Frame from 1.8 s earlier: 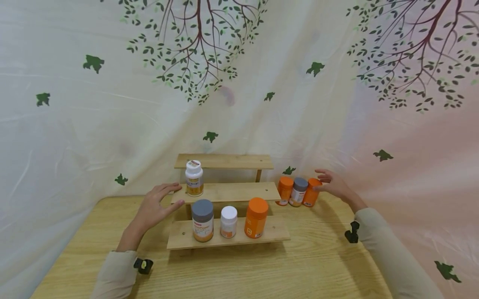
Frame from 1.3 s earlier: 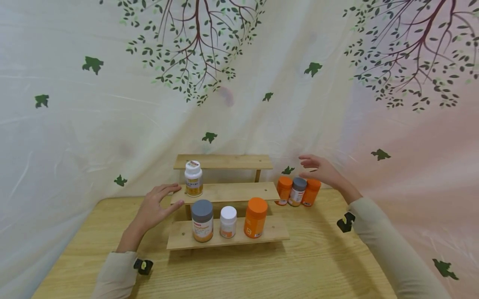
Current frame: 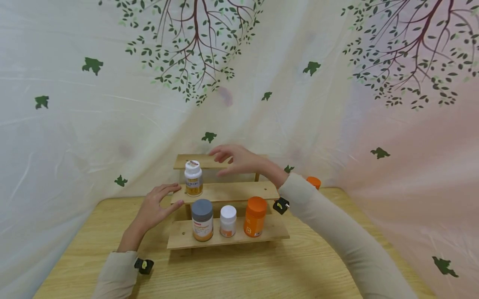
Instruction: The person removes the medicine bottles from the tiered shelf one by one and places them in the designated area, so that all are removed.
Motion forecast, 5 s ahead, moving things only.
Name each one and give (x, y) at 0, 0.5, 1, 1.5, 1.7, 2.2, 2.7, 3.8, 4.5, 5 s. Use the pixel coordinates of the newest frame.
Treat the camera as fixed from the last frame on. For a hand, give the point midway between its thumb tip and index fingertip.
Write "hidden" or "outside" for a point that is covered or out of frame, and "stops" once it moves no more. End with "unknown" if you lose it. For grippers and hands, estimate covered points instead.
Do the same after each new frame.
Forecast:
white bottle with yellow label: (193, 179) (193, 179) (193, 179) (193, 179) (193, 179) (194, 180) (194, 179) (205, 174) (217, 161) (231, 157)
right hand: (213, 164) (203, 165) (197, 166) (195, 170) (195, 172) (195, 173) (194, 173) (206, 168) (220, 157) (235, 152)

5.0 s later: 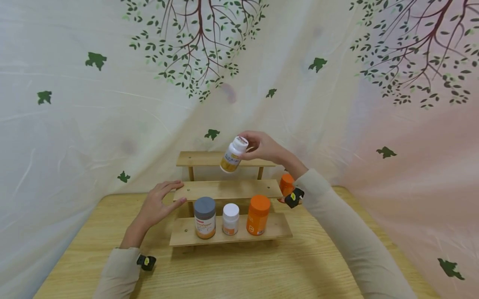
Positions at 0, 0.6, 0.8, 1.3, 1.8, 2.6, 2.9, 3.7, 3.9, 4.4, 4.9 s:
white bottle with yellow label: (234, 154) (262, 156) (271, 157) (290, 162) (309, 164) (337, 169) (340, 173) (334, 185) (331, 187) (328, 191) (327, 191)
right hand: (238, 150) (265, 151) (274, 153) (294, 158) (312, 161) (337, 166) (341, 170) (335, 182) (334, 184) (331, 188) (330, 188)

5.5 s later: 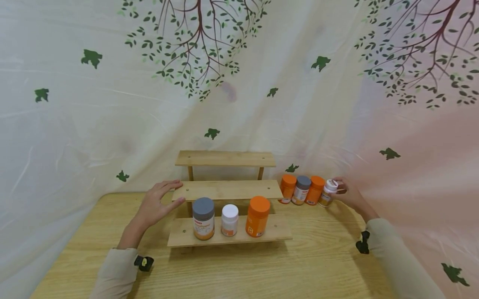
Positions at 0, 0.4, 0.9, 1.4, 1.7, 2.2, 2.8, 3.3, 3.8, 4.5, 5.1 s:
white bottle with yellow label: (329, 193) (328, 192) (338, 192) stops
right hand: (330, 188) (330, 187) (330, 184) (331, 173) (323, 161) (296, 161) (273, 179) (260, 201) (259, 207) stops

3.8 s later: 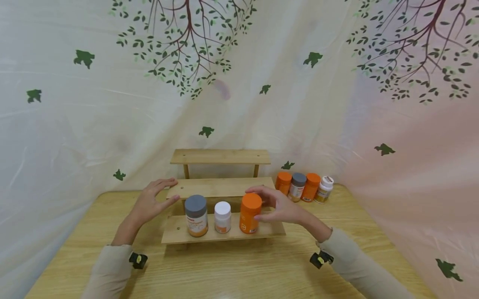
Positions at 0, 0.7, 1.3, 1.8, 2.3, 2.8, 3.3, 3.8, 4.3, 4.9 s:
orange bottle with orange cap: (250, 213) (252, 214) (251, 212) (257, 203) (270, 193) (282, 192) (293, 188) (296, 189) (294, 191) (291, 196)
right hand: (251, 204) (253, 207) (253, 205) (260, 196) (272, 188) (285, 186) (296, 183) (298, 184) (296, 187) (294, 191)

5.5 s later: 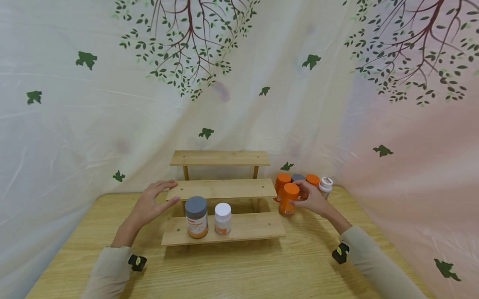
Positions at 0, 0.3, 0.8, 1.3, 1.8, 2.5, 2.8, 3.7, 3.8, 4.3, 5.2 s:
right hand: (291, 194) (290, 195) (288, 196) (289, 197) (289, 195) (295, 185) (291, 181) (255, 192) (249, 195) (232, 204) (222, 214)

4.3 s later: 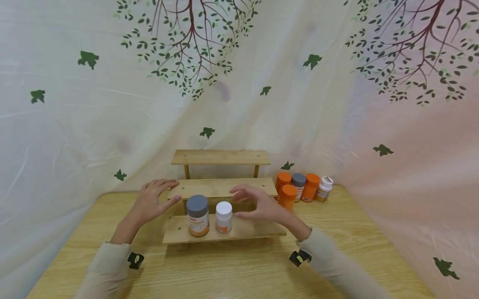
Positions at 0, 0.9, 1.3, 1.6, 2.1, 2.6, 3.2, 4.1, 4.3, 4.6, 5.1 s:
small white bottle with orange-marked label: (224, 217) (224, 217) (224, 218) (226, 215) (245, 202) (264, 193) (276, 187) (289, 183) (292, 182) (296, 182) (303, 183)
right hand: (233, 203) (224, 212) (224, 213) (227, 210) (245, 198) (265, 189) (277, 184) (289, 179) (292, 178) (296, 178) (304, 179)

